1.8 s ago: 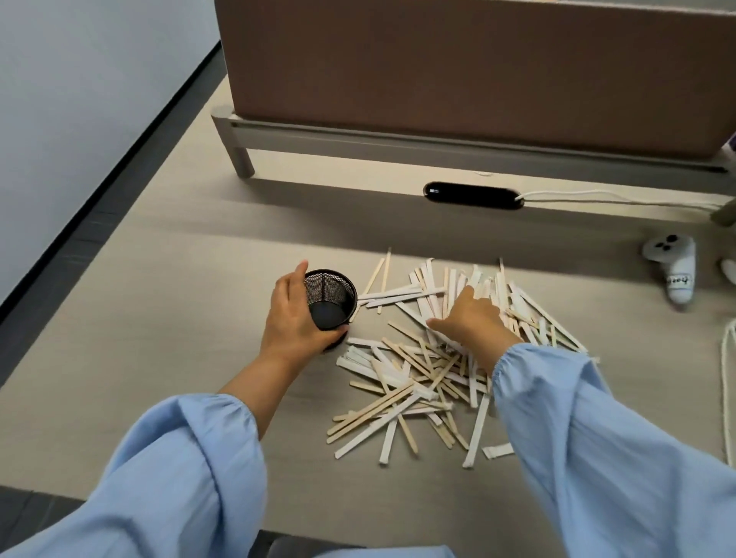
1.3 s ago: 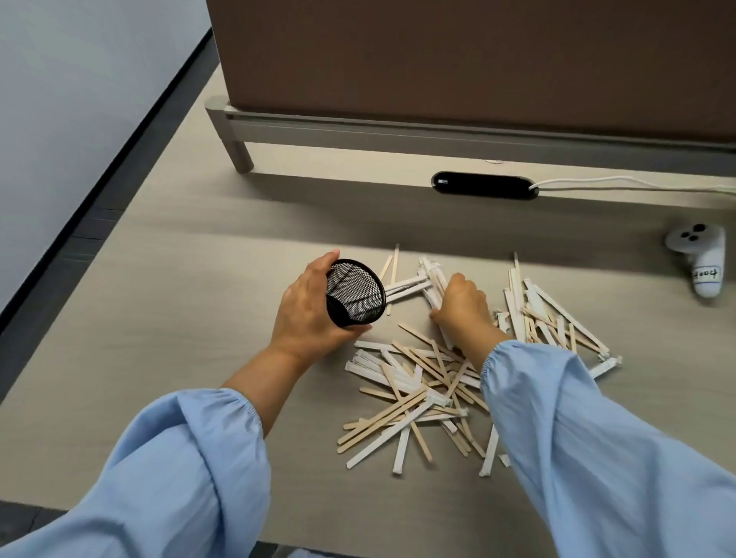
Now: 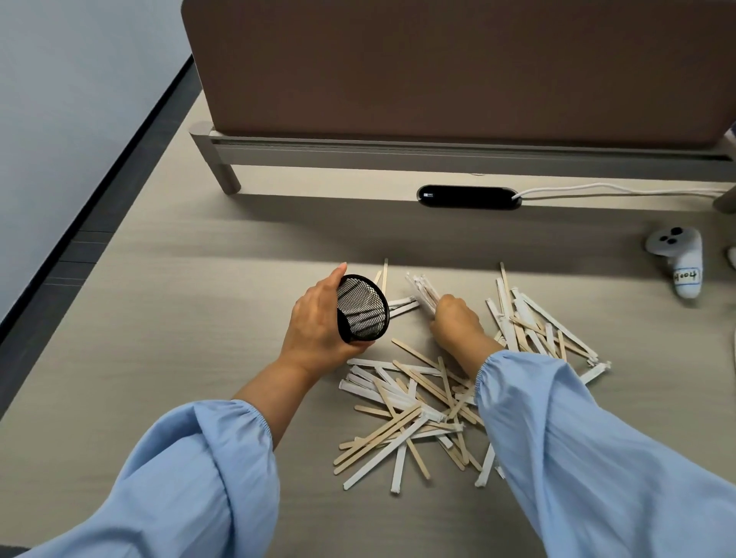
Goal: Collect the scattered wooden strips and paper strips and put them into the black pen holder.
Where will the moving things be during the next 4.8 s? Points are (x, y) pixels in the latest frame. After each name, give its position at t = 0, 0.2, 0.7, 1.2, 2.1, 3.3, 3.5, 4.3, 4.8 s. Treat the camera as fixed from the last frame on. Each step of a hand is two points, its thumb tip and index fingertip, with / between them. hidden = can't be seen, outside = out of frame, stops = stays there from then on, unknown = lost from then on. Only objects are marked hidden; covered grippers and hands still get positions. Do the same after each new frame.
black mesh pen holder: (360, 309) (362, 311) (375, 313) (385, 317) (373, 299) (306, 271) (304, 267) (310, 265) (302, 270)
bundle of paper and wooden strips: (443, 311) (454, 293) (488, 247) (502, 200) (391, 294) (317, 252) (313, 246) (318, 246) (305, 252)
small bunch of paper and wooden strips: (401, 306) (401, 306) (401, 306) hidden hidden (361, 323) (367, 314) (395, 296) (364, 293)
left hand: (371, 339)/(340, 266) (372, 340)/(341, 268) (387, 344)/(360, 265) (400, 349)/(368, 264) (398, 328)/(351, 254) (329, 293)/(285, 234) (325, 290)/(283, 231) (332, 289)/(295, 228) (321, 297)/(284, 233)
right hand: (443, 318)/(445, 309) (444, 298)/(453, 289) (499, 199)/(473, 225) (546, 135)/(498, 167) (397, 233)/(408, 210) (370, 317)/(360, 311) (371, 310)/(369, 308) (405, 293)/(401, 291) (361, 301)/(362, 293)

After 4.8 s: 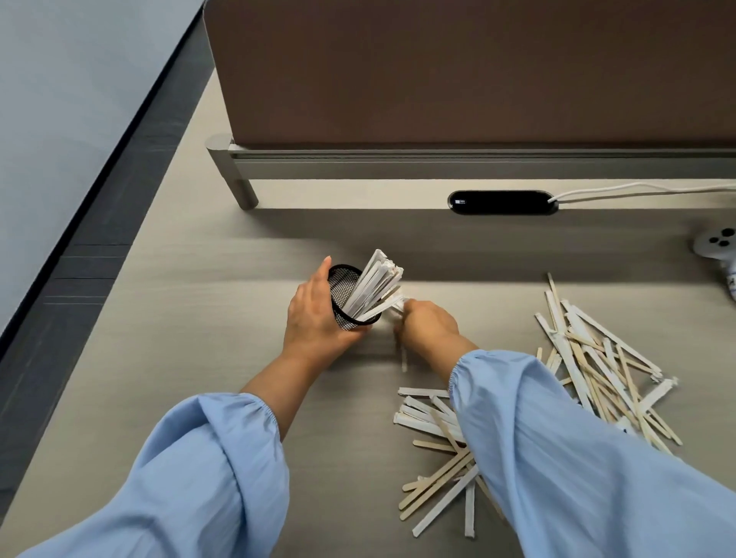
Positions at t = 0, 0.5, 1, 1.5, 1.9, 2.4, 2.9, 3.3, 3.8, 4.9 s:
black mesh pen holder: (350, 298) (347, 303) (381, 335) (443, 395) (377, 443) (363, 477) (351, 457) (357, 451) (408, 419) (427, 412)
small bunch of paper and wooden strips: (405, 313) (441, 265) (409, 323) (453, 395) hidden hidden hidden hidden hidden hidden
handful of wooden and paper strips: (443, 451) (443, 451) (443, 451) (443, 451) (443, 451) (434, 445) (428, 416) (441, 370) (559, 287) (451, 407)
left hand: (370, 325)/(325, 257) (371, 327)/(324, 261) (408, 360)/(358, 281) (484, 430)/(415, 347) (423, 462)/(336, 411) (405, 492)/(318, 446) (392, 473)/(308, 425) (402, 471)/(312, 416) (441, 443)/(376, 378) (473, 437)/(395, 375)
right hand: (406, 323)/(404, 313) (435, 277)/(439, 281) (444, 299)/(425, 296) (433, 348)/(429, 295) (475, 514)/(444, 398) (451, 474)/(427, 400) (445, 427)/(436, 407) (444, 378)/(442, 364) (515, 254)/(546, 310) (425, 372)/(421, 347)

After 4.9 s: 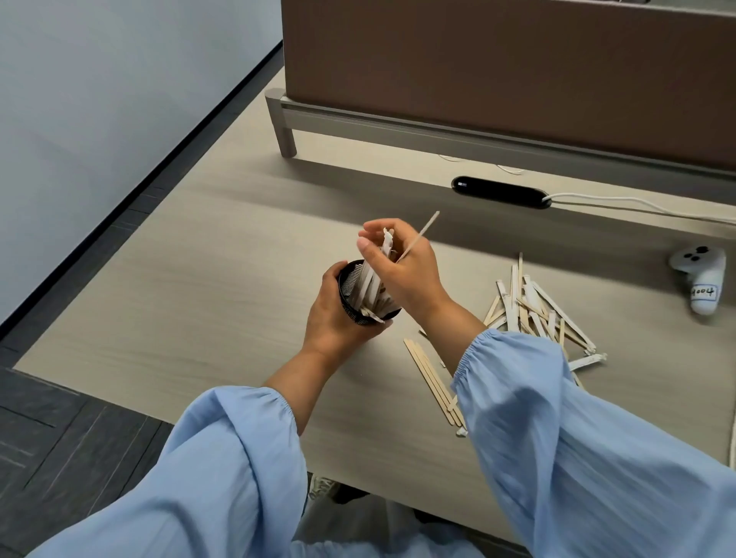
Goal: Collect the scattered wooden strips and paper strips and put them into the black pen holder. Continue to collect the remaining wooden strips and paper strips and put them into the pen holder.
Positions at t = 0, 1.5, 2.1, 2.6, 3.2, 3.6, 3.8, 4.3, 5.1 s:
black mesh pen holder: (363, 295) (354, 307) (359, 319) (353, 317) (343, 305) (369, 297) (397, 297) (423, 298) (422, 288)
handful of wooden and paper strips: (376, 280) (383, 301) hidden hidden hidden hidden hidden hidden hidden
thick bundle of paper and wooden strips: (529, 311) (529, 311) (529, 311) (529, 311) (529, 311) (529, 311) (531, 317) (529, 324) (539, 287)
few thin wooden strips: (434, 381) (434, 381) (427, 370) (420, 362) (425, 291) (480, 283) hidden hidden hidden
left hand: (393, 320)/(348, 263) (384, 331)/(337, 272) (389, 340)/(349, 294) (383, 340)/(342, 293) (374, 325)/(334, 282) (398, 318)/(362, 273) (424, 319)/(386, 272) (447, 326)/(416, 271) (443, 316)/(415, 260)
right hand: (359, 241)/(363, 229) (420, 268)/(417, 278) (432, 382)/(434, 369) (437, 370)/(432, 358) (423, 298)/(422, 298) (479, 277)/(483, 297) (501, 310)/(540, 310) (507, 333)/(523, 333) (531, 281)/(527, 274)

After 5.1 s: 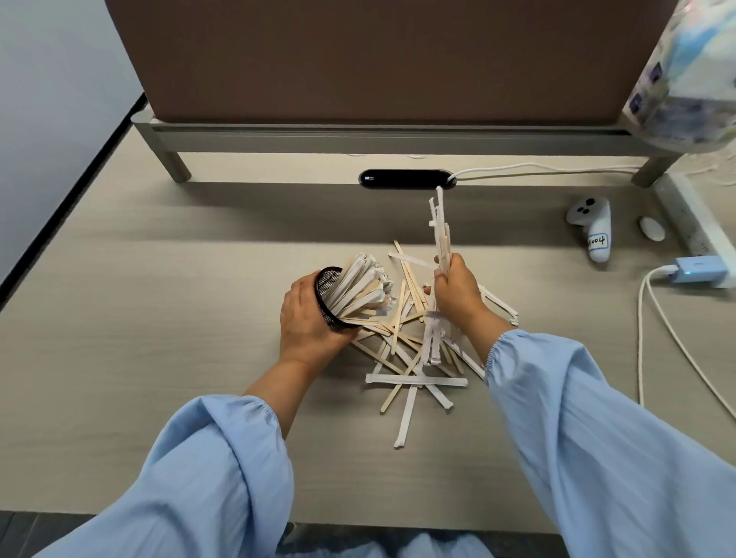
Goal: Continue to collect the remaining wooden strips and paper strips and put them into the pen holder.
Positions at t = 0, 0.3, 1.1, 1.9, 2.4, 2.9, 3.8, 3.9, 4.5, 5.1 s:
black mesh pen holder: (332, 299) (325, 294) (272, 279) (245, 259) (253, 256) (257, 259) (259, 261) (259, 260) (266, 256) (278, 258)
thick bundle of paper and wooden strips: (439, 276) (428, 247) (307, 205) (305, 254) (313, 249) (273, 174) (278, 190) (273, 176) (266, 139) (319, 160)
left hand: (359, 323)/(319, 272) (352, 319)/(312, 267) (299, 296)/(267, 253) (269, 275)/(244, 236) (278, 274)/(253, 235) (282, 275)/(256, 238) (285, 279)/(258, 239) (285, 277)/(260, 238) (290, 275)/(263, 235) (301, 276)/(275, 234)
right hand: (439, 267)/(436, 261) (421, 242)/(428, 238) (364, 205)/(366, 227) (391, 226)/(365, 250) (333, 263)/(367, 259) (345, 189)/(347, 207) (333, 212)/(331, 232) (335, 200)/(330, 218) (353, 164)/(340, 194) (397, 173)/(375, 194)

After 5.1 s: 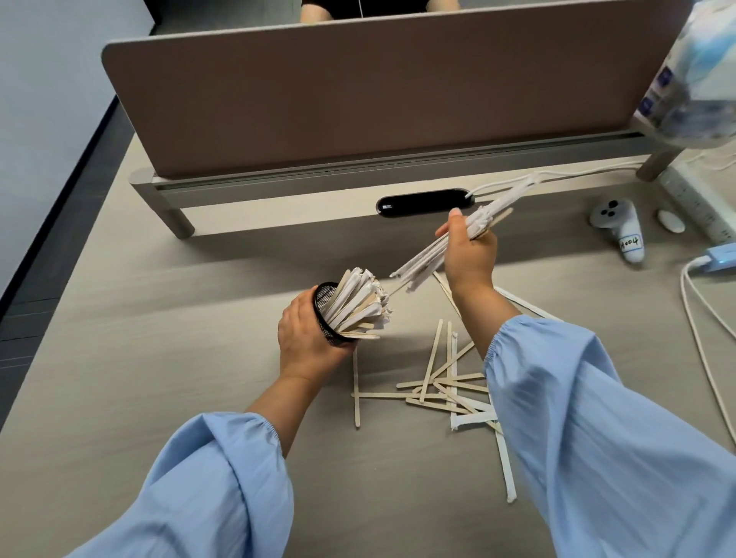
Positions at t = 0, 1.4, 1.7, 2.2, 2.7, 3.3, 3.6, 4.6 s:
black mesh pen holder: (330, 314) (381, 294) (376, 298) (367, 308) (298, 330) (297, 353) (315, 358) (378, 313)
thick bundle of paper and wooden strips: (460, 235) (411, 271) (391, 274) (383, 292) (319, 309) hidden hidden hidden
small bunch of mostly wooden strips: hidden hidden hidden hidden (356, 379) (380, 343) (390, 379) (465, 306)
left hand: (359, 330)/(321, 288) (422, 318)/(391, 265) (418, 321)/(378, 266) (404, 329)/(365, 277) (336, 343)/(289, 307) (339, 368)/(287, 327) (354, 377)/(305, 331) (416, 328)/(367, 288)
right hand: (455, 210)/(440, 237) (382, 249)/(386, 226) (398, 236)/(387, 223) (384, 254)/(378, 231) (348, 354)/(375, 353) (379, 346)/(376, 345) (394, 393)/(389, 389) (471, 304)/(463, 305)

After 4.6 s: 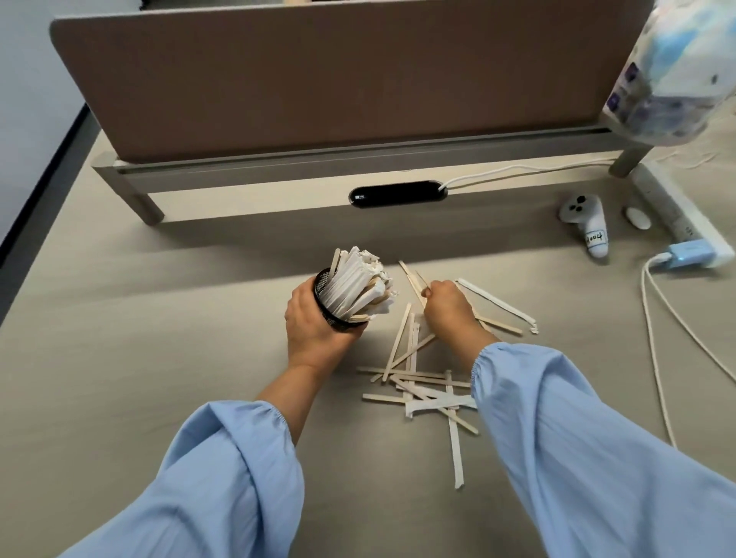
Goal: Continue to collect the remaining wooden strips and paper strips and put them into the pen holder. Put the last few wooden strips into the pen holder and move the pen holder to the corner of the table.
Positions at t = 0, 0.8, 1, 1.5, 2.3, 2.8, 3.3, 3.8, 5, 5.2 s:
black mesh pen holder: (335, 301) (354, 277) (353, 277) (352, 279) (382, 284) (383, 292) (384, 295) (390, 299) (334, 324) (333, 329)
small bunch of mostly wooden strips: (427, 297) (418, 293) (415, 295) (417, 264) (481, 284) (472, 310) (469, 315) (477, 296) (432, 370) (423, 379)
left hand: (371, 317)/(325, 277) (388, 287)/(342, 255) (388, 287)/(340, 255) (382, 292)/(336, 256) (410, 301)/(370, 259) (414, 307)/(368, 268) (414, 308)/(369, 270) (418, 315)/(379, 272) (364, 342)/(325, 298) (362, 351)/(324, 302)
right hand: (433, 295)/(427, 296) (430, 293)/(424, 290) (424, 298)/(421, 293) (422, 275)/(416, 275) (489, 286)/(488, 287) (470, 324)/(479, 315) (483, 325)/(479, 318) (490, 309)/(486, 302) (425, 412)/(436, 371) (431, 397)/(433, 376)

